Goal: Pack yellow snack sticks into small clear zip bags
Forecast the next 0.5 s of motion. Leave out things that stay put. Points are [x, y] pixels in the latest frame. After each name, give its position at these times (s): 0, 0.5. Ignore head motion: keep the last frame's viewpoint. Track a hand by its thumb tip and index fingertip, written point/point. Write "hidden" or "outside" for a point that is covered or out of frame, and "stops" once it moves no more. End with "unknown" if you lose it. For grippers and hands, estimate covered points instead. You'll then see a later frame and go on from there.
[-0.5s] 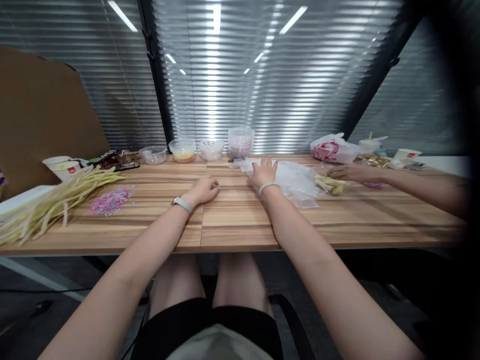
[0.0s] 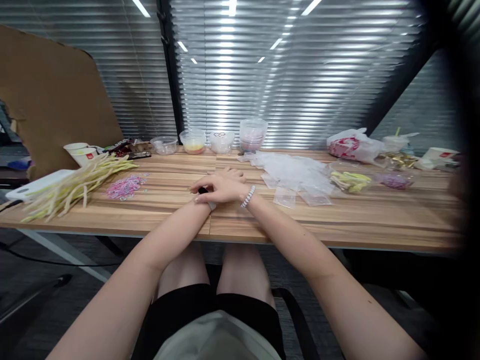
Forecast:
left hand: [256, 179]/[250, 171] [230, 174]/[229, 172]

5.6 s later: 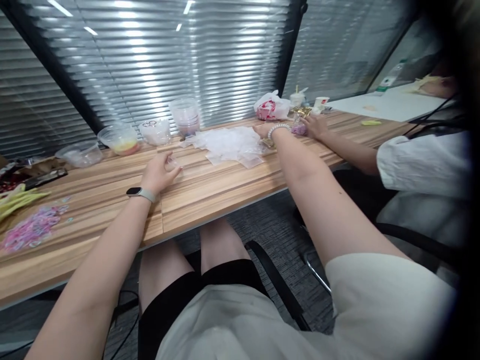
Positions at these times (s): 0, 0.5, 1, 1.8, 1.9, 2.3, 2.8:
small clear zip bag: [173, 164] [171, 166] [173, 166] [169, 159] [165, 158] [168, 157] [169, 158]
yellow snack stick: hidden hidden hidden [200, 113] [181, 123] [178, 149] [172, 153]

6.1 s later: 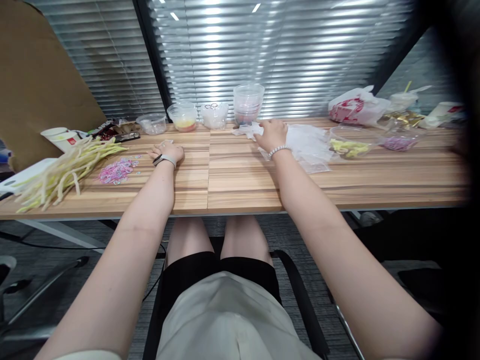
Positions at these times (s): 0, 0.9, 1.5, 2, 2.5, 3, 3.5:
small clear zip bag: [255, 130] hidden hidden [258, 153] [228, 138] [225, 138] [232, 140]
right hand: [255, 132]/[261, 127] [257, 152]/[263, 145] [250, 155]/[261, 150] [251, 150]/[251, 148] [220, 144]/[226, 133] [224, 135]/[233, 128] [229, 141]/[230, 132]

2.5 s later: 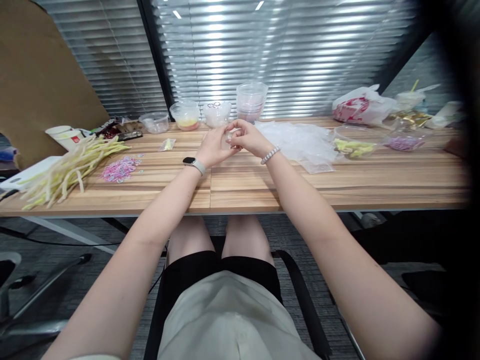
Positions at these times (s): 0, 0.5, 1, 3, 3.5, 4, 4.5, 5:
yellow snack stick: hidden hidden hidden hidden hidden [251, 116] [239, 124] [227, 134]
left hand: [242, 149]/[234, 126] [234, 147]/[232, 126] [235, 152]/[238, 134] [233, 151]/[231, 137] [234, 150]/[231, 135] [234, 146]/[227, 131] stops
right hand: [223, 143]/[229, 132] [227, 134]/[236, 127] [231, 140]/[233, 131] [344, 131]/[359, 127] unknown

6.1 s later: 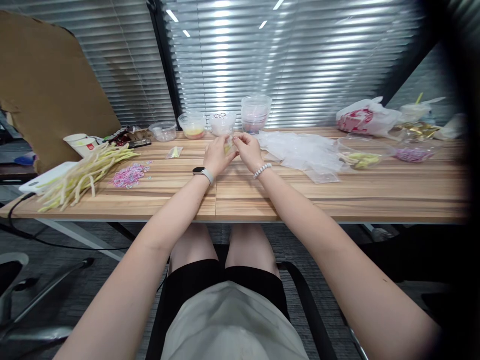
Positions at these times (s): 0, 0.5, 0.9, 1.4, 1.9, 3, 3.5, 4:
small clear zip bag: [175, 153] [175, 153] [175, 153] [175, 153] [175, 153] [158, 153] stops
yellow snack stick: [175, 153] [175, 153] [175, 153] [175, 153] [175, 153] [158, 153] stops
small clear zip bag: [229, 145] [228, 144] [226, 143] [200, 153] [188, 153] [167, 152] stops
yellow snack stick: [228, 147] [227, 145] [225, 144] [201, 153] [189, 152] [167, 152] stops
left hand: [236, 152]/[231, 136] [235, 151]/[229, 136] [227, 149]/[225, 134] [199, 144]/[193, 141] unknown
right hand: [232, 134]/[233, 142] [231, 135]/[229, 138] [223, 142]/[225, 131] [230, 142]/[236, 126] [229, 146]/[232, 130] [232, 153]/[232, 137] [264, 150]/[279, 138] [269, 151]/[276, 150]

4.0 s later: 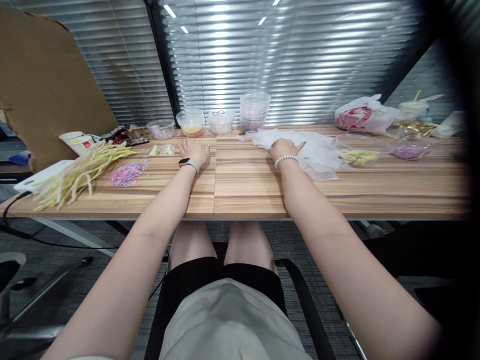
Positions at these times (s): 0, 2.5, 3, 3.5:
small clear zip bag: hidden [241, 160] [250, 164] [239, 153]
left hand: [208, 146]/[197, 142] [239, 169]/[247, 140] [246, 177]/[258, 153] [242, 158]/[244, 150]
right hand: [268, 149]/[275, 148] [235, 142]/[235, 136] unknown

